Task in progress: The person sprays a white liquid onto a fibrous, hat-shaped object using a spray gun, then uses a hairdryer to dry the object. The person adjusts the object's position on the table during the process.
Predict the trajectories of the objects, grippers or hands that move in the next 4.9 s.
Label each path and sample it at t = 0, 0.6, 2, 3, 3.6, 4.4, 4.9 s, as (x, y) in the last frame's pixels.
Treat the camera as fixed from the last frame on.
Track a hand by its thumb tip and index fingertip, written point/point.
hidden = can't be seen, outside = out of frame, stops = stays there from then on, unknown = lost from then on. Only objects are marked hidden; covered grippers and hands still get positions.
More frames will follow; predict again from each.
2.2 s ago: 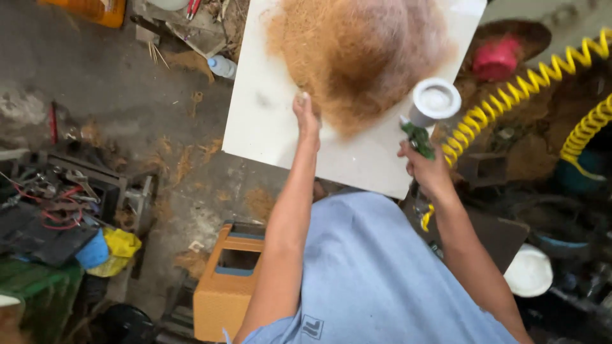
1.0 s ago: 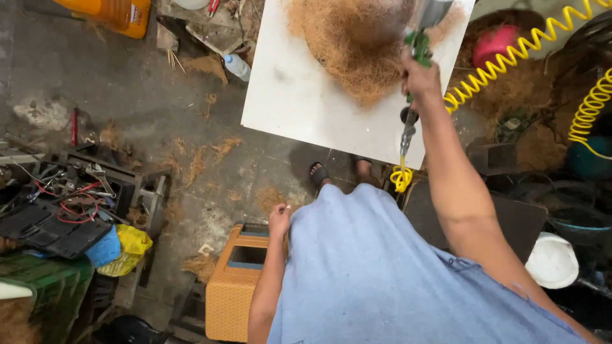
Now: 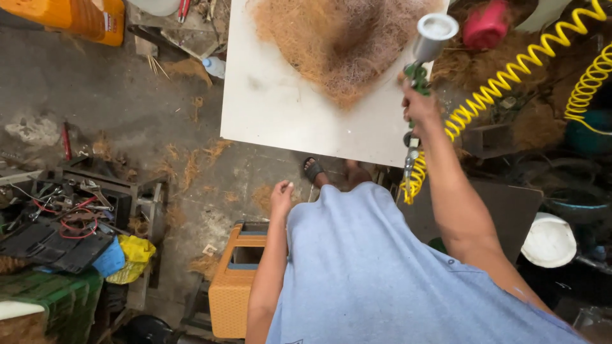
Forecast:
brown fiber hat: (342, 27) (342, 27) (350, 1) (373, 5) (367, 19) stops
green spray gun with silver cup: (421, 69) (381, 90) (449, 54) (468, 80) (442, 47) (396, 107) (435, 93)
left hand: (291, 183)/(287, 181) (304, 119)/(297, 116) outside/(247, 1) (323, 78)/(303, 71) (339, 109)/(314, 105) (275, 183)/(278, 182) (267, 185)/(258, 177)
right hand: (404, 81)/(402, 104) (373, 103)/(381, 116) (433, 66)/(428, 71) (449, 87)/(443, 92) (416, 54)/(413, 74) (383, 117)/(384, 135) (416, 104)/(409, 124)

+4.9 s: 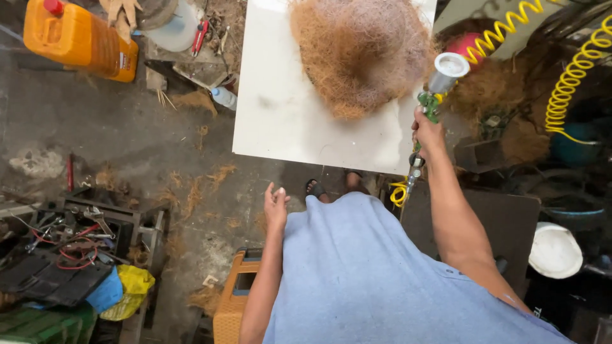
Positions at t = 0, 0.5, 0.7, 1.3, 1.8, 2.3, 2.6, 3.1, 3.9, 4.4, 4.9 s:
brown fiber hat: (363, 46) (363, 46) (363, 46) (363, 46) (363, 46) (363, 46) (363, 46) (363, 46) (363, 46) (363, 46) (366, 30)
green spray gun with silver cup: (432, 98) (370, 108) (363, 88) (349, 92) (341, 30) (341, 47) (346, 85) (379, 133) (421, 81) (432, 54) (456, 85)
left hand: (283, 190)/(272, 184) (282, 196)/(271, 190) (281, 200)/(270, 194) (291, 211)/(284, 206) (289, 218)/(284, 213) (294, 214)/(289, 208) (294, 208)/(289, 204) (306, 200)/(300, 194) (318, 187)/(312, 182) (313, 140)/(305, 134) (312, 50)/(304, 51)
right hand: (416, 109)/(411, 128) (362, 121)/(365, 134) (357, 104)/(359, 115) (343, 107)/(348, 111) (328, 47)/(342, 54) (335, 63)/(340, 68) (340, 103)/(347, 103) (374, 142)/(381, 146) (411, 96)/(415, 105) (415, 68)/(428, 60) (438, 95)/(432, 101)

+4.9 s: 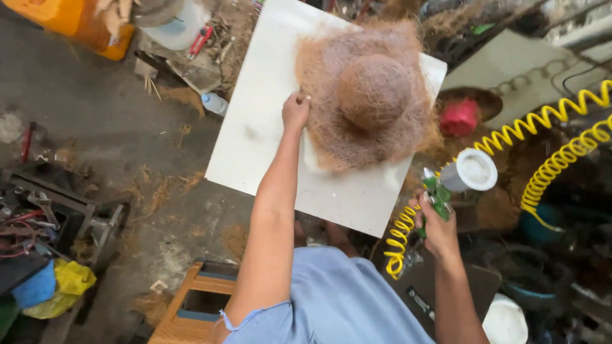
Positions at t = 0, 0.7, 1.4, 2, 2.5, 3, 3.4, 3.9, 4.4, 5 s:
brown fiber hat: (369, 96) (399, 97) (394, 102) (369, 120) (359, 127) stops
green spray gun with silver cup: (443, 189) (473, 197) (467, 199) (429, 192) (386, 211) (348, 233) (416, 230) (376, 228) (340, 206) (433, 245)
left hand: (311, 99)/(303, 95) (335, 69)/(331, 64) (334, 86)/(328, 82) (323, 166)/(312, 161) (320, 185)/(316, 185) (307, 185)/(307, 188) (304, 194)/(304, 191) (273, 226)/(273, 217) (248, 253)/(247, 246) (257, 257)/(255, 257)
right hand: (423, 194)/(417, 196) (453, 195)/(449, 196) (452, 199)/(449, 198) (410, 194)/(404, 203) (371, 218)/(371, 227) (338, 243)/(344, 245) (397, 234)/(397, 239) (365, 241)/(372, 241) (330, 218)/(336, 218) (411, 242)/(411, 246)

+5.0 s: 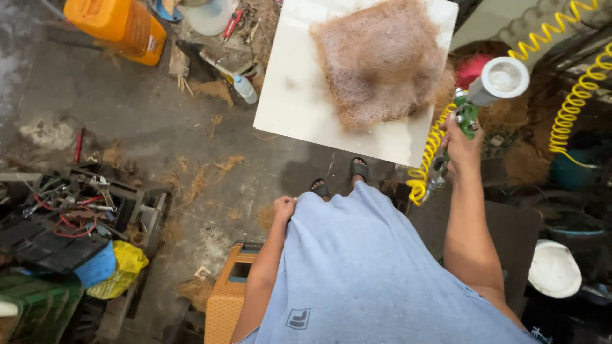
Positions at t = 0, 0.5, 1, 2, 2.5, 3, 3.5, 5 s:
green spray gun with silver cup: (471, 107) (438, 108) (520, 47) hidden hidden hidden hidden outside
left hand: (300, 194)/(297, 196) (297, 195)/(293, 196) (339, 147)/(335, 141) (516, 57)/(510, 53) (494, 41)/(479, 50) (450, 68)/(441, 61) (482, 49)/(462, 39) outside
right hand: (449, 111)/(449, 118) (422, 122)/(428, 122) (481, 68)/(482, 77) unknown

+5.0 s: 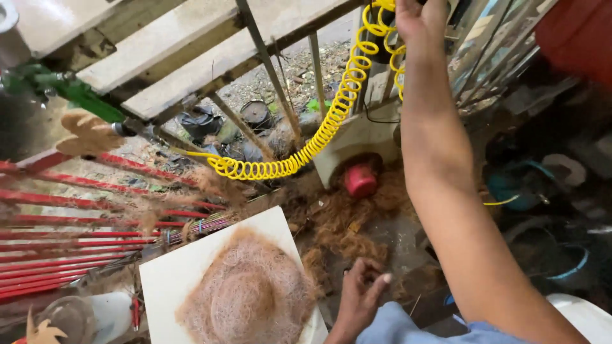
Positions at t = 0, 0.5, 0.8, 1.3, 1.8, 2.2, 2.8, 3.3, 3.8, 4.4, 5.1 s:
black hairdryer: hidden hidden hidden (336, 203) outside outside outside outside (248, 320) outside (303, 295)
left hand: (388, 272)/(381, 274) (392, 271)/(388, 269) (377, 276)/(376, 273) (314, 325)/(311, 318) outside outside outside outside outside outside outside

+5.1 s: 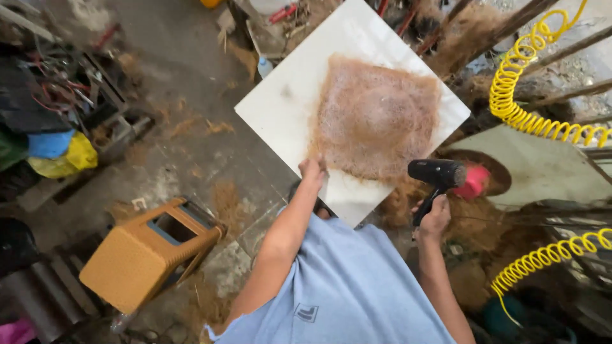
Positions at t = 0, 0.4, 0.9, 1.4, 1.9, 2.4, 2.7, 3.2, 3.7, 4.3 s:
brown fiber hat: (377, 118) (377, 119) (374, 116) (366, 115) stops
black hairdryer: (437, 177) (423, 187) (408, 171) (393, 153) (412, 143) (377, 132) (364, 148) (350, 140) (347, 123) (375, 116)
left hand: (322, 153)/(316, 154) (325, 150)/(319, 152) (308, 133)/(297, 132) (300, 120)/(291, 117) (274, 140)/(263, 140) (287, 192)/(290, 187) (303, 190)/(300, 182) (282, 181)/(287, 189) (290, 194)/(287, 184) (291, 187)/(296, 200)
right hand: (444, 195)/(432, 196) (430, 206)/(419, 207) (415, 190)/(404, 194) (397, 175)/(386, 178) (414, 172)/(404, 172) (389, 156)/(380, 154) (376, 168)/(371, 166) (363, 160)/(358, 155) (363, 142)/(357, 138) (384, 137)/(377, 139)

